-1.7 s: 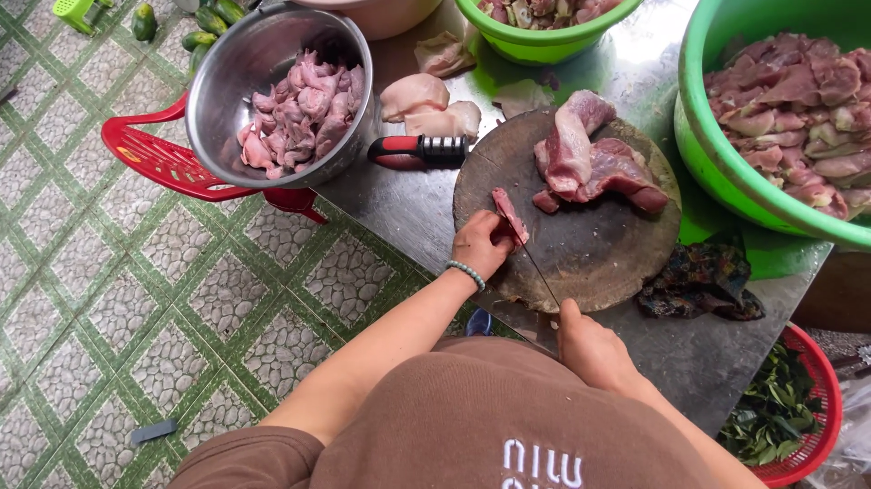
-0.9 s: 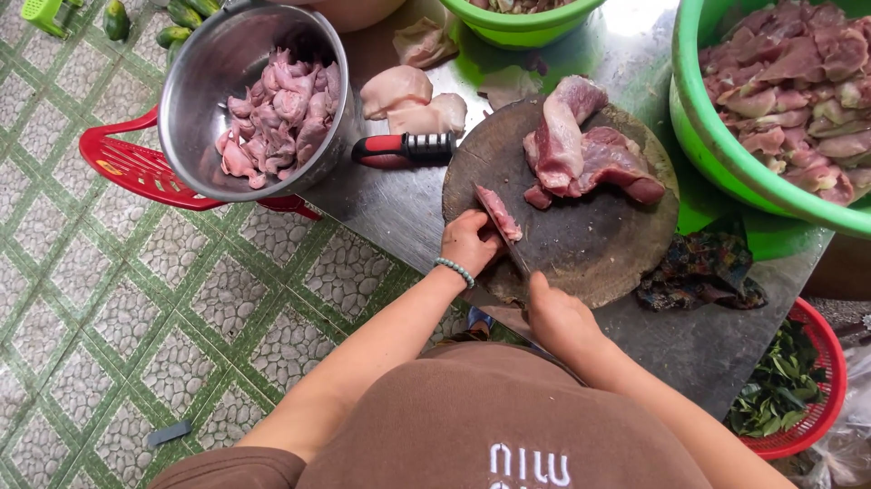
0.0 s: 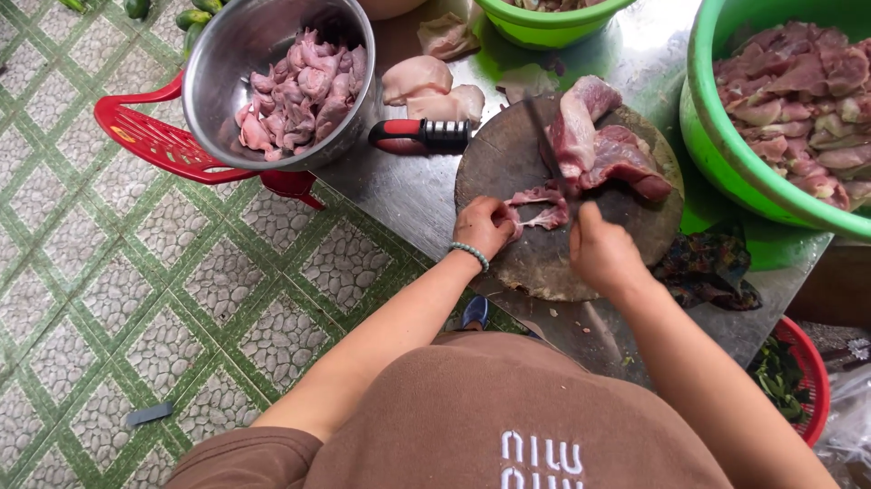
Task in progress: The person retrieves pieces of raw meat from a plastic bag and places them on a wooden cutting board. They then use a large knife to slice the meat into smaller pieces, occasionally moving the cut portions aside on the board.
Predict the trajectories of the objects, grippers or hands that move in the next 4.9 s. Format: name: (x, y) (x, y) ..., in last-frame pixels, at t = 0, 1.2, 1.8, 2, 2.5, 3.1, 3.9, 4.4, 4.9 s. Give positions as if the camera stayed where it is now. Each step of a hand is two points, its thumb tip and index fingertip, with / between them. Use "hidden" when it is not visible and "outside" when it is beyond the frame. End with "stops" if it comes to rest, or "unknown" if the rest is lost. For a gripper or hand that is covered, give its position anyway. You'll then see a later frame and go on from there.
large black-handled knife: (555, 166) (528, 270) (567, 204) (559, 226) (565, 238) (532, 264) (497, 214) (558, 281) (548, 286)
small strip of raw meat: (524, 211) (502, 221) (511, 228) (517, 221) (505, 222) (496, 229) (497, 233) stops
left hand: (509, 225)/(502, 218) (500, 246)/(496, 235) (502, 234)/(501, 215) (493, 227)/(496, 215) (504, 221)/(499, 218) (498, 219)/(484, 222) (495, 231)/(489, 232) (500, 227)/(494, 230) (497, 225)/(479, 225)
right hand: (572, 232)/(581, 227) (557, 314)/(562, 300) (577, 253)/(584, 255) (570, 268)/(575, 271) (571, 287)/(574, 295) (562, 309)/(561, 330) (521, 273)/(525, 264) (583, 330)/(591, 329) (577, 341)/(585, 336)

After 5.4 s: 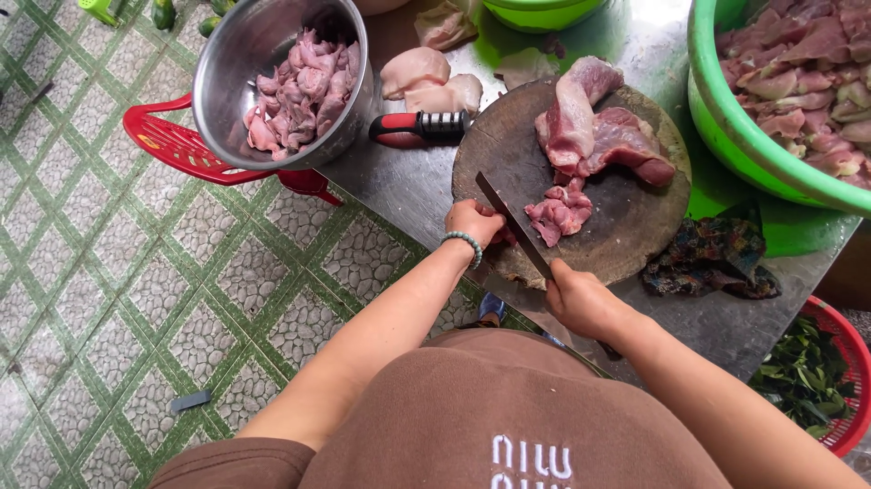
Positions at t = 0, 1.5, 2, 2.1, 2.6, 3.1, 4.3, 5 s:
large black-handled knife: (527, 243) (660, 208) (709, 210) (712, 206) (701, 222) (598, 236) (600, 191) (603, 184)
handful of cut meat pieces: (558, 213) (584, 217) (802, 0) outside hidden hidden hidden hidden
long fatty piece of raw meat: (573, 113) (573, 113) (573, 113) (576, 103) (586, 73) (564, 49) (499, 194) (534, 210)
left hand: (502, 219)/(490, 218) (573, 235)/(570, 191) (723, 88)/(719, 56) outside (600, 84)/(545, 69) (570, 56)/(586, 34) (550, 215)/(527, 179) (506, 238)/(500, 217)
right hand: (547, 285)/(555, 282) (646, 264)/(649, 271) (684, 273)/(682, 275) (686, 271)/(684, 273) (680, 283)/(678, 281) (621, 283)/(626, 285) (619, 220)/(629, 217) (620, 214)/(631, 210)

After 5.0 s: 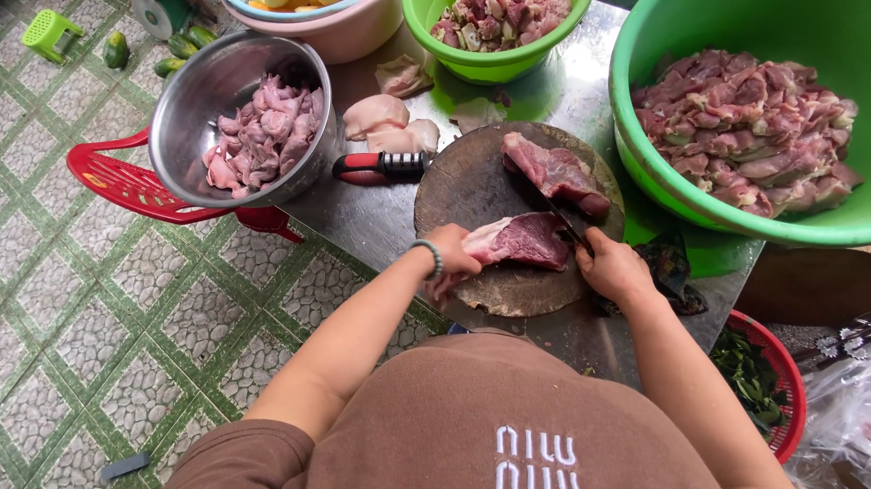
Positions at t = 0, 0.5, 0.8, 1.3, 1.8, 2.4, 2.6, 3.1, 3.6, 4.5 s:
large black-handled knife: (562, 221) (560, 225) (559, 222) (548, 224) (543, 251) (575, 265) (538, 234) (569, 255) (562, 281) (582, 289)
long fatty piece of raw meat: (501, 244) (477, 238) (464, 224) (470, 230) (462, 230) (461, 234) (458, 235) (466, 231) (463, 235) (462, 240)
left hand: (476, 271)/(469, 251) (496, 255)/(505, 222) (508, 218)/(498, 195) (509, 241)/(508, 228) (510, 245)/(513, 232) (508, 240)/(508, 230) (507, 245)/(509, 234) (507, 245)/(505, 231) (502, 248)/(498, 228) (503, 241)/(504, 232)
right hand: (578, 249)/(588, 245) (576, 252)/(590, 247) (576, 253)/(591, 246) (569, 268)/(575, 258) (588, 303)/(586, 291) (618, 310)/(613, 297) (579, 274)/(578, 265) (585, 289)/(593, 283) (588, 325)/(593, 318) (618, 350)/(623, 340)

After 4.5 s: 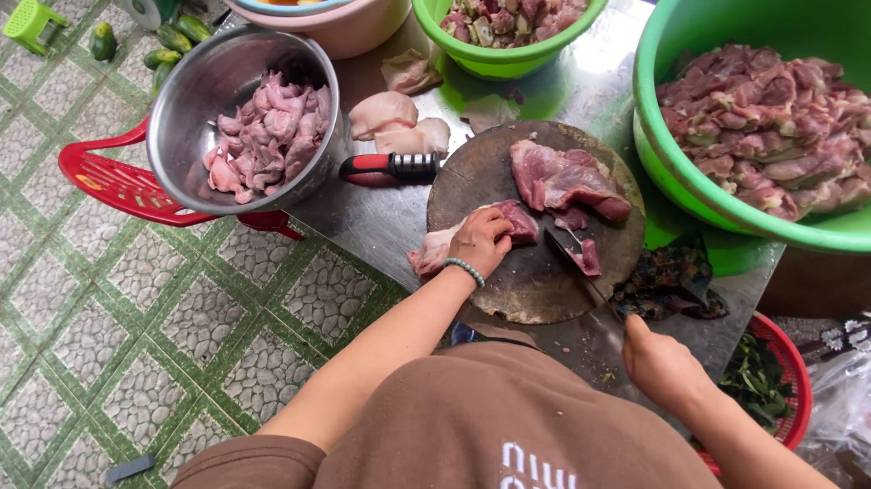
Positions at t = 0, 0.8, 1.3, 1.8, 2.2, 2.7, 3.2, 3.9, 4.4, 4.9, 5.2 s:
large black-handled knife: (589, 283) (528, 228) (534, 260) (536, 237) (526, 259) (549, 170) (509, 231) (513, 260) (538, 218) (477, 205) (547, 247)
long fatty piece of raw meat: (470, 238) (457, 239) (454, 245) (461, 238) (450, 241) (467, 229) (451, 240) (453, 242) (466, 230) (448, 240) (465, 232)
left hand: (507, 236)/(509, 226) (504, 236)/(506, 224) (505, 239)/(505, 226) (498, 238)/(504, 227) (495, 237)/(497, 222) (493, 233)/(491, 219) (493, 235)/(492, 225) (487, 238)/(487, 226) (488, 237)/(479, 219) (484, 242)/(481, 235) (478, 237)/(479, 222)
right hand: (627, 343)/(631, 333) (563, 277)/(563, 266) (563, 306)/(562, 291) (562, 280)/(563, 264) (549, 298)/(551, 287) (565, 229)/(573, 224) (535, 285)/(536, 272) (538, 303)/(541, 291) (538, 261)/(546, 253) (502, 251)/(505, 242) (546, 292)/(555, 286)

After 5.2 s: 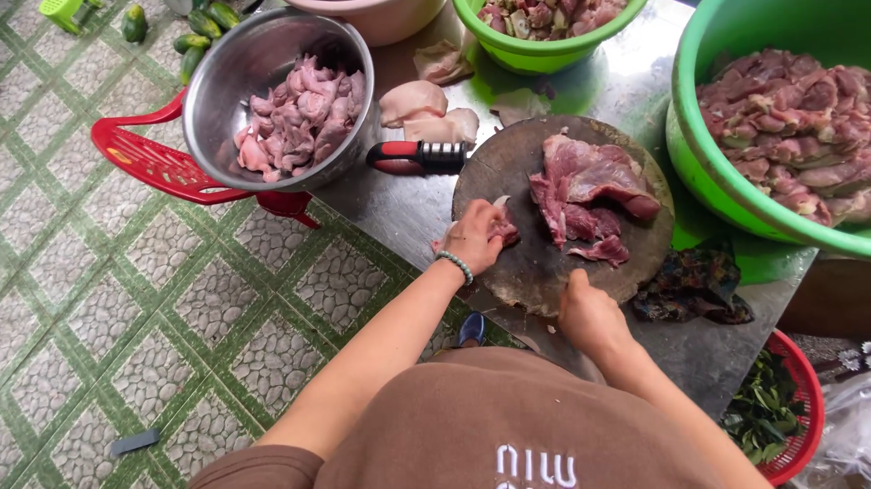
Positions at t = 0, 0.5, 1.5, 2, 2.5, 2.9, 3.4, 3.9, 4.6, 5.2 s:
large black-handled knife: (566, 251) (482, 206) (481, 208) (564, 238) (567, 246) (558, 265) (512, 209) (549, 269) (578, 265) (495, 209)
long fatty piece of raw meat: (485, 231) (468, 228) (479, 245) (493, 203) (506, 218) (501, 216) (499, 224) (502, 223) (505, 224) (498, 229)
left hand: (497, 237)/(499, 221) (490, 242)/(490, 230) (486, 262)/(489, 239) (492, 220)/(500, 197) (484, 237)/(499, 228) (504, 232)/(509, 221) (502, 236)/(504, 225) (503, 236)/(505, 226) (498, 236)/(499, 216) (496, 241)/(501, 231)
right hand: (562, 295)/(571, 290) (508, 262)/(512, 251) (504, 262)/(509, 254) (578, 284)/(583, 288) (583, 288)/(594, 290) (587, 304)/(592, 297) (544, 259)/(545, 251) (574, 306)/(579, 300) (588, 309)/(598, 308) (526, 257)/(531, 251)

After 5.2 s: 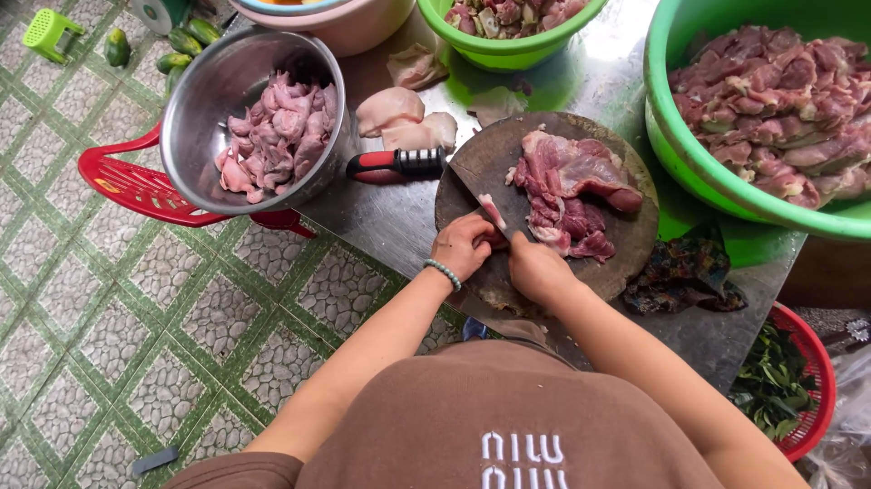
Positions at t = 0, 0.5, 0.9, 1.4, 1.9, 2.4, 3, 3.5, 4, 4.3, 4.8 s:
large black-handled knife: (485, 212) (533, 280) (485, 211) (530, 281) (496, 230) (516, 284) (551, 250) (548, 242) (552, 252) (553, 259) (539, 266)
long fatty piece of raw meat: (487, 232) (486, 232) (479, 231) (480, 230) (476, 232) (473, 233) (476, 240) (500, 250) (510, 225) (488, 233) (485, 240)
left hand: (486, 245)/(491, 234) (488, 246)/(490, 236) (487, 252)/(490, 241) (482, 249)/(481, 236) (479, 251)/(482, 243) (473, 253)/(471, 239) (471, 252)/(466, 240) (506, 253)/(504, 244) (521, 232)/(510, 220) (492, 221)/(484, 219) (493, 214)/(478, 222)
right hand: (519, 258)/(523, 252) (561, 313)/(571, 310) (521, 260)/(525, 254) (556, 311)/(567, 307) (529, 272)/(533, 266) (553, 315)/(559, 308) (564, 298)/(568, 297) (566, 293)/(574, 294) (564, 293)/(565, 303) (570, 295)/(564, 301) (558, 308)/(564, 316)

